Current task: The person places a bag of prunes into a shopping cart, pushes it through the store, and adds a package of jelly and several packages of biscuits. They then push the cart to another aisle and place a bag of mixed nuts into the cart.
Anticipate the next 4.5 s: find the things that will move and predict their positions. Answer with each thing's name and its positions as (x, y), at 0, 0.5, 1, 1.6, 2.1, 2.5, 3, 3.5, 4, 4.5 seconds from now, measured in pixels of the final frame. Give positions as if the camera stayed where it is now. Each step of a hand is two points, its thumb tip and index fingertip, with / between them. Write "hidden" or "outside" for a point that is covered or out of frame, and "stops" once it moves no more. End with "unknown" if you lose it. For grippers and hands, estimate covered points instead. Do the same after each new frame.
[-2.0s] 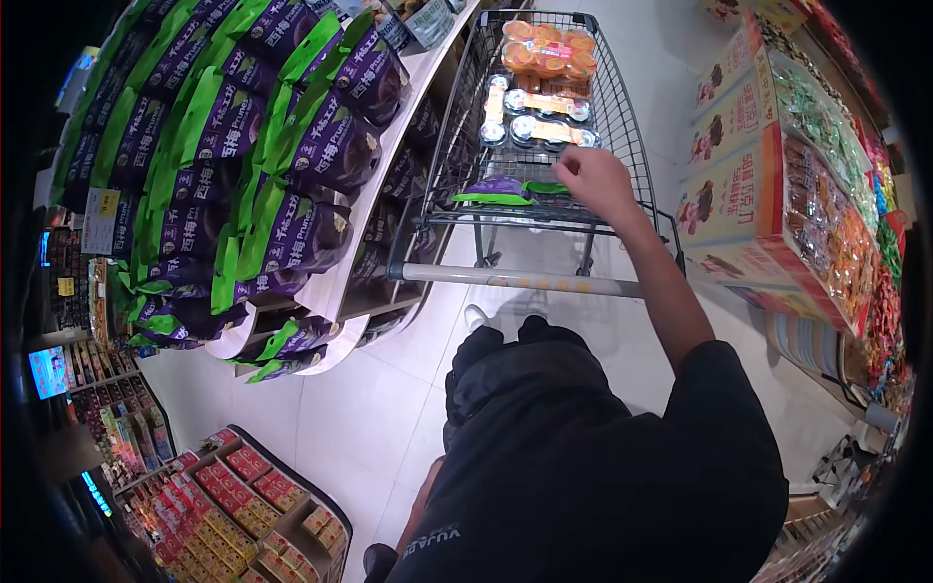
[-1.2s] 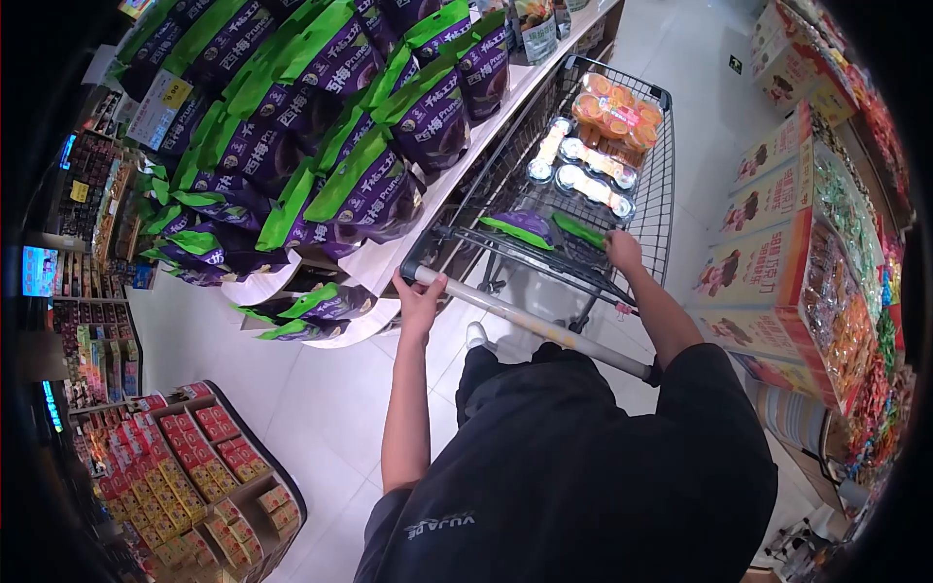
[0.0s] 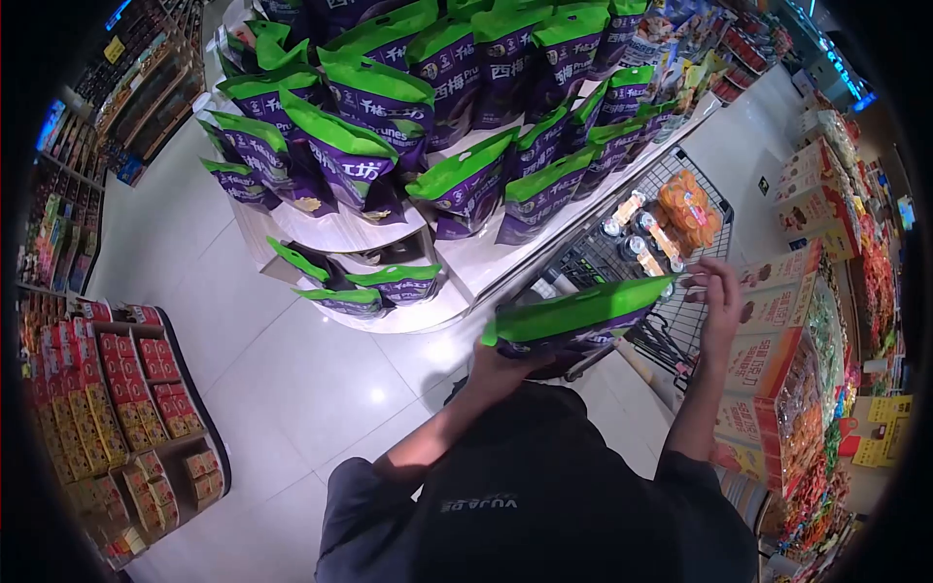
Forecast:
black wire shopping cart: (641, 270) (641, 270) (641, 270) (641, 270) (666, 270) (678, 259) (699, 238) (703, 232) (701, 216) (688, 224)
purple and green bag of prunes: (571, 321) (579, 126) (497, 83) (568, 51) stops
purple and green bag of prunes: (599, 270) (599, 270) (599, 270) (599, 270) (599, 270) (599, 270) (599, 270) (622, 243) (657, 230) (750, 94)
left hand: (553, 356)/(543, 323) (517, 145)/(500, 100) (486, 126)/(450, 89) (544, 207)/(524, 176) (605, 292)/(596, 290) (626, 284)/(613, 285) (647, 263)/(635, 264) (651, 260)/(642, 260) (652, 255)/(640, 256) (652, 261)/(635, 262)
right hand: (703, 282)/(699, 264) (587, 131)/(572, 110) (520, 83)/(520, 76) (624, 194)/(618, 187) (653, 333)/(658, 329) (684, 309)/(674, 308) (660, 295)/(657, 285) (640, 256)/(640, 245) (683, 228)/(681, 226) (780, 77)/(774, 68)

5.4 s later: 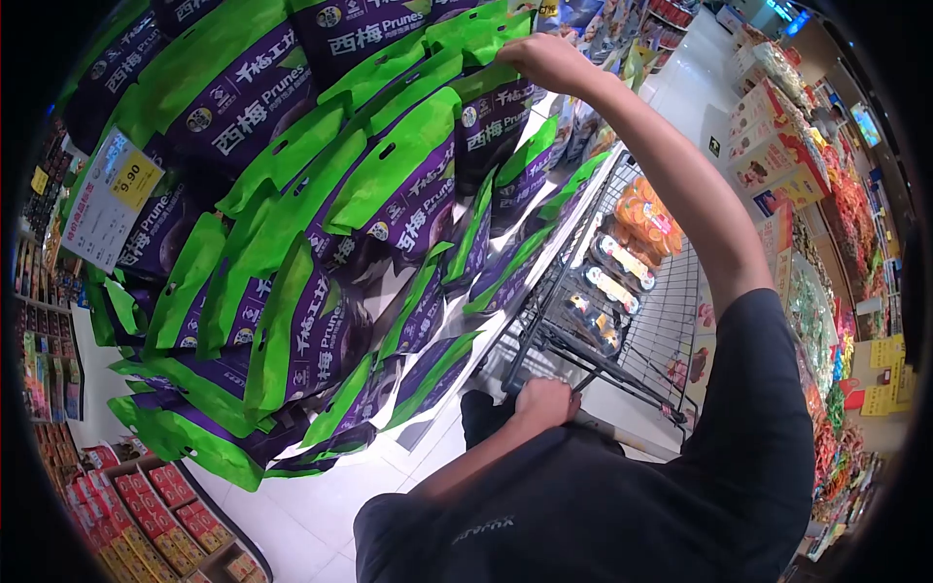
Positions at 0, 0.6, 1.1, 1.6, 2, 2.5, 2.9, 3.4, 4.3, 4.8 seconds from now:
black wire shopping cart: (612, 299) (630, 297) (653, 302) (694, 301) (703, 280) (720, 235) (719, 200) (719, 166) (715, 119) (705, 98)
purple and green bag of prunes: (491, 120) (479, 102) (479, 102) (479, 102) (479, 102) (479, 102) hidden hidden hidden hidden
left hand: (580, 397)/(557, 401) (575, 397)/(558, 398) (602, 408)/(583, 412) (653, 297)/(641, 268) (634, 263)/(628, 254) (660, 216)/(648, 210) (669, 179)/(656, 175) (678, 149)/(667, 151) (676, 109)/(670, 112) (668, 93)/(663, 97)
right hand: (510, 63)/(493, 58) (675, 309)/(686, 287) (693, 374)/(706, 366) (701, 360)/(701, 363) (717, 341)/(711, 347) (728, 302)/(723, 308) (733, 263)/(729, 270) (740, 222)/(737, 228) (739, 160)/(737, 164) (728, 138)/(726, 139)

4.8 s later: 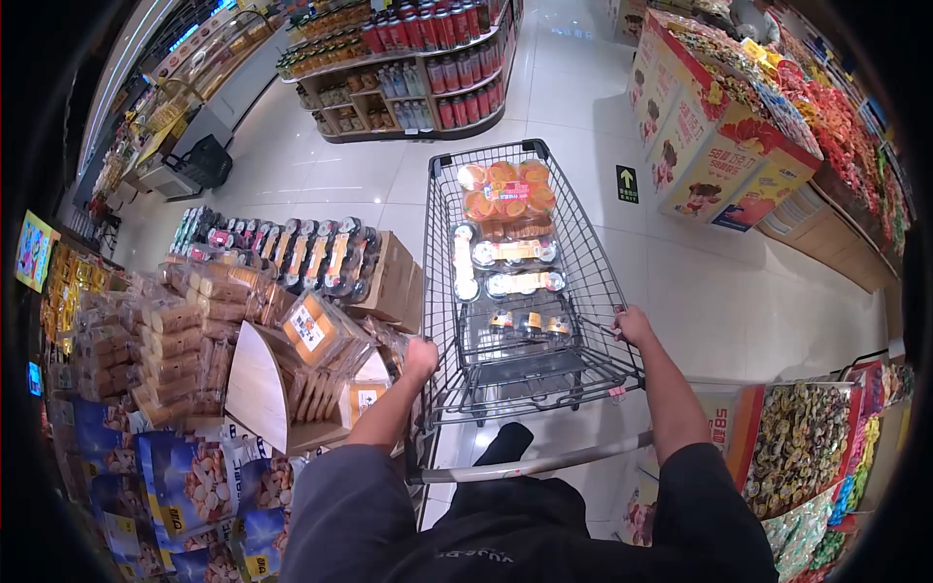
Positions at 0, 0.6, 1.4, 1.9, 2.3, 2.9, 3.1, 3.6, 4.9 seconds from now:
black wire shopping cart: (518, 291) (488, 200) (443, 135) (402, 123) (369, 117) (328, 111) (312, 108) (286, 116) (220, 142)
left hand: (429, 344)/(428, 349) (422, 246)/(422, 252) (400, 185)/(401, 195) (377, 171)/(375, 177) (348, 157)/(346, 164) (313, 150)/(314, 156) (300, 143)/(302, 150) (279, 149)/(280, 154) (216, 162)/(218, 169)
right hand: (616, 316)/(615, 313) (585, 196)/(586, 203) (510, 111)/(513, 111) (467, 94)/(469, 91) (430, 85)/(430, 83) (373, 76)/(375, 75) (353, 74)/(354, 74) (323, 82)/(324, 81) (245, 111)/(245, 110)

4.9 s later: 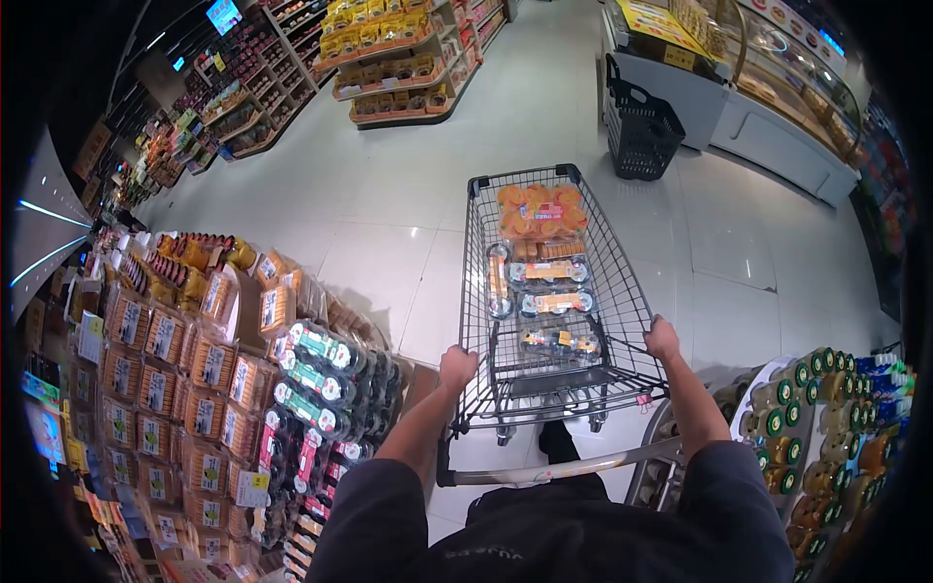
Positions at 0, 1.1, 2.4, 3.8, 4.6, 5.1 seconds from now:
black wire shopping cart: (551, 309) (485, 196) (388, 136) (302, 133) (270, 137) (256, 142)
left hand: (472, 354)/(464, 358) (436, 248)/(429, 255) (357, 178)/(355, 185) (288, 159)/(287, 166) (258, 162)/(258, 168) (244, 164)/(244, 169)
right hand: (648, 335)/(653, 329) (577, 194)/(582, 192) (453, 113)/(456, 111) (345, 102)/(347, 101) (304, 110)/(306, 108) (286, 114)/(288, 113)

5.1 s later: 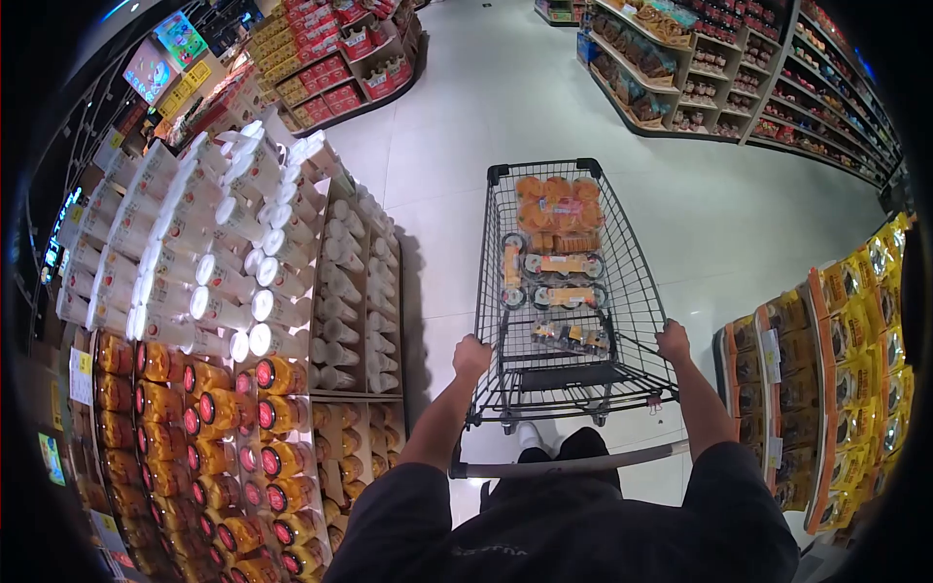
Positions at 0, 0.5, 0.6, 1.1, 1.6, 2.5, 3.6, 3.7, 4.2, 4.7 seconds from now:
black wire shopping cart: (561, 303) (554, 224) (554, 210) (535, 158) (511, 121) (489, 73) (469, 45) (468, 43) (468, 33) (468, 27)
left hand: (485, 346)/(477, 345) (480, 267)/(475, 271) (479, 253)/(475, 257) (473, 196)/(468, 200) (461, 141)/(457, 146) (449, 88)/(446, 93) (436, 55)/(433, 59) (436, 53)/(432, 57) (438, 44)/(437, 50) (438, 39)/(438, 44)
right hand: (658, 336)/(664, 331) (643, 242)/(647, 239) (639, 225)/(641, 222) (615, 167)/(618, 165) (589, 135)/(594, 134) (549, 77)/(553, 77) (517, 47)/(520, 48) (515, 44)/(518, 45) (508, 29)/(511, 31) (503, 22)/(507, 23)

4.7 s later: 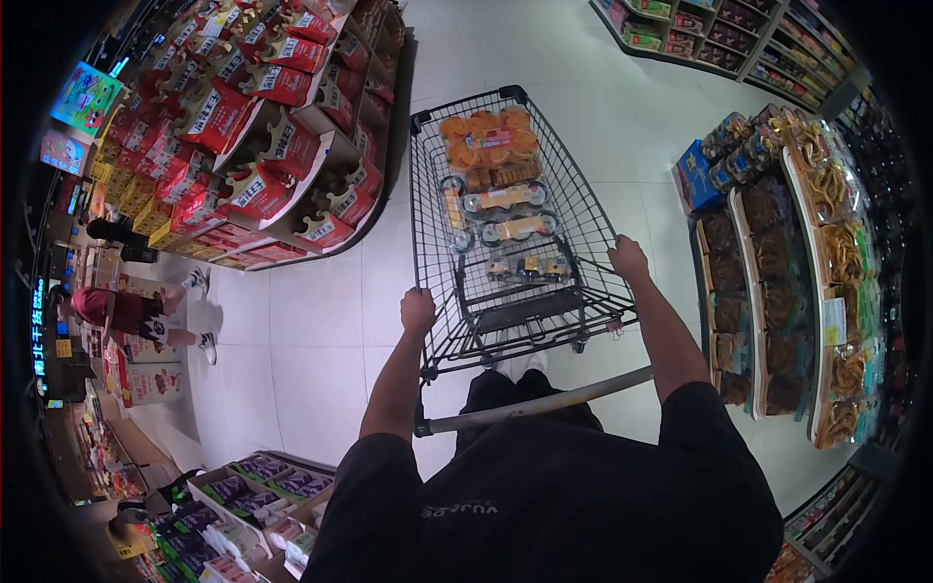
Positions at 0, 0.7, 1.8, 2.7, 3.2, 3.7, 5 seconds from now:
black wire shopping cart: (510, 240) (509, 171) (504, 81) (505, 18) (496, 10) outside outside
left hand: (424, 291)/(427, 300) (431, 213)/(430, 222) (435, 108)/(433, 118) (472, 44)/(470, 60) (491, 53)/(494, 63) (448, 13)/(446, 10) outside
right hand: (612, 252)/(617, 246) (609, 193)/(615, 190) (581, 91)/(590, 93) (476, 27)/(478, 24) (476, 32)/(480, 26) (503, 12)/(505, 13) outside

